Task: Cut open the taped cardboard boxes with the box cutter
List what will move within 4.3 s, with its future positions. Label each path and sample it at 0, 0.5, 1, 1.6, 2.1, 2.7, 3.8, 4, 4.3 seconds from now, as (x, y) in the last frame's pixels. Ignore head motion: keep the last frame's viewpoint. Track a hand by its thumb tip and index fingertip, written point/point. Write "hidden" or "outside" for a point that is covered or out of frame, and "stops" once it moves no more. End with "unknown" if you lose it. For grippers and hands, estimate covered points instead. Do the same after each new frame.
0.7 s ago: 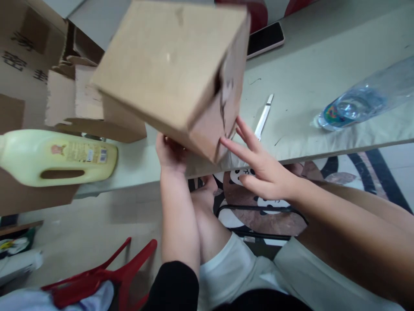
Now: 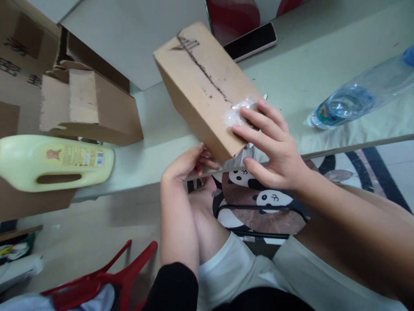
small taped cardboard box: (207, 91) (195, 112) (196, 116) (195, 115) (193, 114) (193, 116) (198, 113) (201, 111) (203, 108)
white box cutter: (265, 98) (265, 98) (265, 98) (254, 117) (245, 140) (248, 144) (258, 150) (259, 146) (247, 148)
left hand: (206, 139)/(212, 157) (153, 131)/(147, 113) (175, 135)/(176, 117) (174, 139)/(175, 118) (176, 138)/(176, 118) (174, 138)/(176, 119) (171, 139)/(174, 114) (202, 165)/(175, 113) (215, 164)/(179, 114)
right hand: (238, 163)/(227, 133) (234, 171)/(213, 146) (251, 143)/(244, 121) (258, 127)/(258, 121) (259, 147)/(239, 138) (259, 144)/(240, 143) (266, 144)/(242, 147) (264, 146)/(239, 139) (251, 156)/(230, 143)

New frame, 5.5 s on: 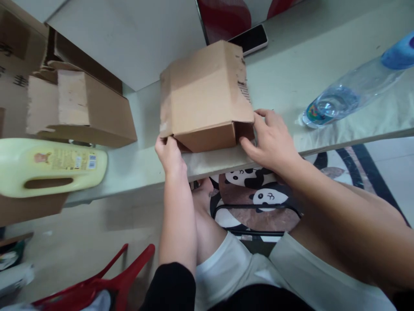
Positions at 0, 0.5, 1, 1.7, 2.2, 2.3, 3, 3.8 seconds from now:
small taped cardboard box: (206, 98) (211, 96) (220, 92) (220, 113) (201, 116) (197, 111) (218, 141) (186, 103)
left hand: (174, 131)/(169, 130) (161, 128)/(181, 123) (154, 132)/(170, 135) unknown
right hand: (242, 138)/(246, 116) (236, 141)/(243, 129) (246, 124)/(267, 86) (279, 102)/(286, 127) (280, 102)/(278, 131) (267, 112)/(273, 135) (258, 119)/(248, 115) (275, 97)/(270, 102)

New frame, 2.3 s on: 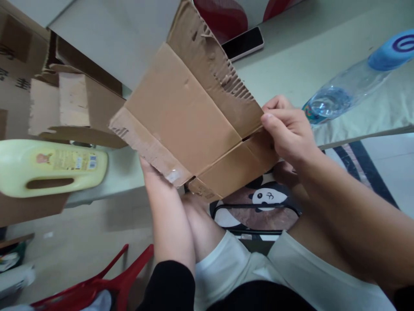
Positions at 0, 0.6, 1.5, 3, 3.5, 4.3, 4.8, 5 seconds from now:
small taped cardboard box: (194, 112) (215, 141) (184, 104) hidden outside stops
small taped cardboard box with torn flaps: (78, 112) (78, 112) (78, 112) (78, 112) (78, 112) (78, 112) (51, 164) (73, 176)
right hand: (261, 112)/(268, 135) (253, 120)/(244, 115) (270, 98)/(265, 103) unknown

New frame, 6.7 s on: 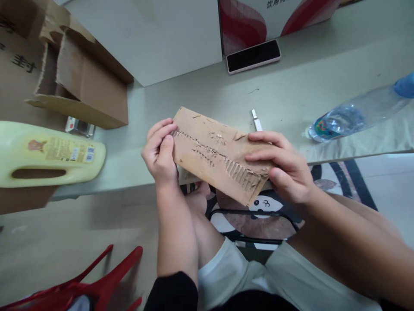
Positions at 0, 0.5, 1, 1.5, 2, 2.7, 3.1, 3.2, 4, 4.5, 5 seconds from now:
small taped cardboard box with torn flaps: (220, 155) (220, 156) (205, 135) (235, 99) (212, 123) (219, 124) (220, 123) (224, 121) stops
white box cutter: (257, 122) (257, 122) (257, 122) (257, 122) (257, 122) (262, 133) (321, 107) (305, 144) (251, 181) (254, 179) (311, 139)
left hand: (170, 137)/(176, 128) (173, 139)/(179, 130) (149, 132)/(163, 125) (204, 132)/(216, 150) (176, 132)/(175, 113) (199, 136)/(214, 133) (201, 135)/(216, 132) (206, 134)/(219, 130) (213, 134)/(216, 131) (213, 138)/(217, 136) (208, 137)/(212, 135)
right hand: (266, 173)/(245, 162) (262, 171)/(244, 154) (268, 152)/(247, 128) (259, 158)/(252, 125) (247, 178)/(232, 156) (262, 148)/(261, 127) (277, 175)/(296, 117) (268, 192)/(285, 163) (249, 182)/(241, 184) (250, 175)/(240, 176) (275, 164)/(281, 144)

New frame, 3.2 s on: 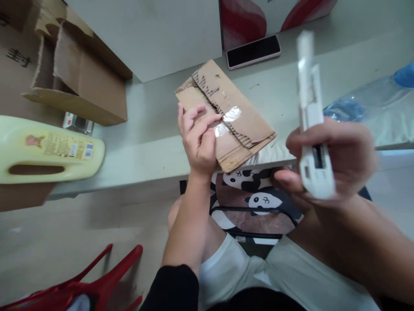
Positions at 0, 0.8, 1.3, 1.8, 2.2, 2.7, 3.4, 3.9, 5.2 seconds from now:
small taped cardboard box with torn flaps: (224, 115) (226, 114) (227, 113) (226, 115) (204, 121) (218, 108) (225, 106) (227, 106) (219, 132)
white box cutter: (313, 121) (255, 167) (258, 167) (315, 126) (291, 106) stops
left hand: (208, 126)/(221, 122) (215, 126)/(218, 124) (215, 130)/(219, 128) (210, 130)/(214, 127) (180, 139)/(174, 121) unknown
right hand: (273, 178)/(291, 146) (252, 172)/(245, 172) (253, 165)/(243, 166) (278, 154)/(284, 133) (261, 143)/(258, 137) (246, 154)/(245, 134) (255, 140)/(264, 109) (248, 145)/(270, 110) (277, 125)/(285, 100)

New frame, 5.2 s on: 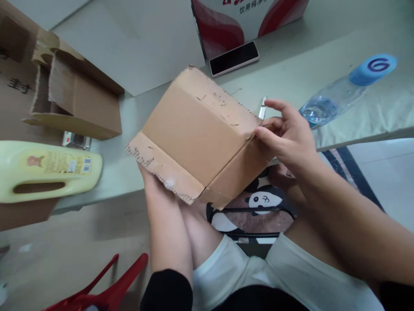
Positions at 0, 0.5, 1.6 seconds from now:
small taped cardboard box with torn flaps: (202, 140) (209, 145) (225, 147)
right hand: (253, 129)/(259, 105) (253, 129)/(258, 117) (259, 122)/(261, 114)

